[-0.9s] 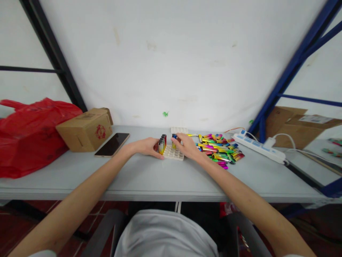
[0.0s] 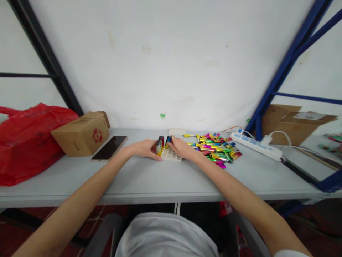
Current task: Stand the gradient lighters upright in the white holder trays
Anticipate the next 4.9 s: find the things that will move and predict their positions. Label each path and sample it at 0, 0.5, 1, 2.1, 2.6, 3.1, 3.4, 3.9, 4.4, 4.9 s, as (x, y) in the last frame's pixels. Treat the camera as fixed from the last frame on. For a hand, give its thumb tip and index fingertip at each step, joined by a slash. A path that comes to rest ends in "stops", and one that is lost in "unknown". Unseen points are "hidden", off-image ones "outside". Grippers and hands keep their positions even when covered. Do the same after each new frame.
silver-gold gradient lighter: hidden (188, 146) (188, 146) (184, 139) (183, 136) (182, 138) (181, 139) (176, 139) (168, 144) (166, 144)
right hand: (168, 144)/(169, 143) (185, 136)/(185, 137) (192, 149)/(191, 148) (183, 129)/(183, 134) (180, 128)/(184, 141) (181, 129)/(184, 142) (179, 133)/(183, 144) (175, 133)/(172, 141) (167, 139)/(171, 145) (162, 144)/(169, 144)

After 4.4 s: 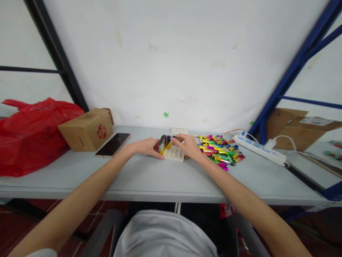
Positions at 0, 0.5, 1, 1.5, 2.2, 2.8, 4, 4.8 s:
silver-gold gradient lighter: (196, 136) (196, 136) (191, 136) (189, 130) (184, 135) (181, 141) (175, 145) (169, 144)
right hand: (170, 139)/(174, 144) (165, 143)/(171, 143) (194, 137)/(192, 135) (193, 131)/(191, 131) (177, 133)/(180, 140) (180, 135)/(184, 145) (172, 138)/(175, 142) (189, 141)/(190, 141)

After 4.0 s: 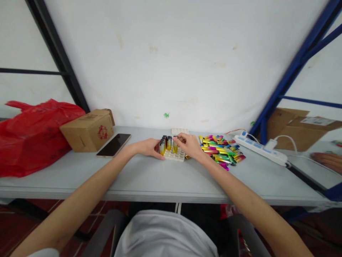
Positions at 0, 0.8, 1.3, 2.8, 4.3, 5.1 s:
blue-gold gradient lighter: hidden hidden (190, 139) (186, 138) (168, 148) (168, 147)
right hand: (173, 138)/(176, 143) (190, 141)/(191, 142) (193, 141)/(193, 140) (177, 135)/(184, 144) (166, 150)/(173, 151) (196, 157)/(191, 151)

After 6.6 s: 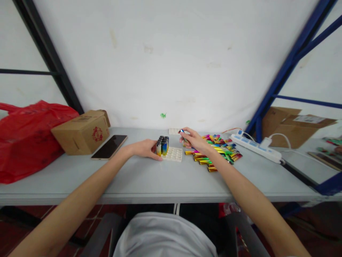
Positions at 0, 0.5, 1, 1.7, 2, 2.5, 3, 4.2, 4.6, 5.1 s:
blue-gold gradient lighter: (184, 133) (184, 137) (183, 137) (171, 148) (166, 150) stops
blue-gold gradient lighter: (187, 145) (187, 145) (187, 145) (187, 145) (187, 145) (187, 145) (186, 144) (183, 138) stops
right hand: (180, 133)/(179, 134) (177, 136)/(184, 144) (176, 136)/(184, 144) (168, 144)/(174, 149) (165, 150)/(168, 151) (186, 137)/(186, 139) (191, 145)/(189, 144) (181, 132)/(185, 142) (180, 130)/(183, 143) (179, 131)/(175, 141)

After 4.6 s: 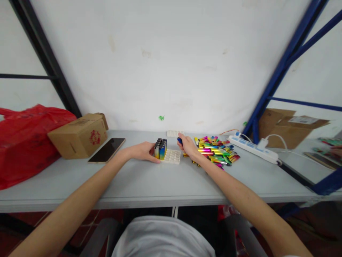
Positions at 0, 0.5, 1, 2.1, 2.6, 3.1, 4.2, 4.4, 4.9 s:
blue-gold gradient lighter: (180, 141) (179, 140) (171, 144) (168, 144) stops
purple-gold gradient lighter: hidden hidden hidden (195, 147) (188, 139) (183, 134) (183, 138) stops
right hand: (179, 132)/(182, 145) (178, 133)/(174, 143) (173, 143)/(173, 140) (194, 153)/(192, 150) (185, 141)/(187, 142) (183, 133)/(184, 131) (179, 138)/(185, 144) (176, 137)/(184, 144) (176, 140)/(183, 146)

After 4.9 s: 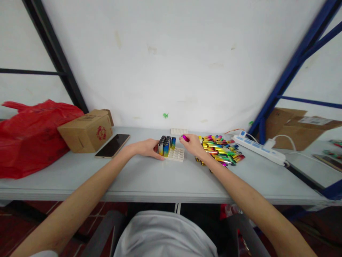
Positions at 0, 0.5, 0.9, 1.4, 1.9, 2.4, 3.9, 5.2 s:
purple-gold gradient lighter: (185, 138) (178, 146) (173, 146) stops
metallic gold gradient lighter: hidden hidden hidden hidden (190, 141) (185, 134) (186, 136) (173, 148)
right hand: (180, 138)/(186, 144) (175, 141)/(180, 146) (172, 145)/(175, 147) (192, 134)/(192, 135) (192, 142)/(189, 139) (185, 136)/(185, 133) (179, 134)/(188, 143) (172, 147)/(177, 149)

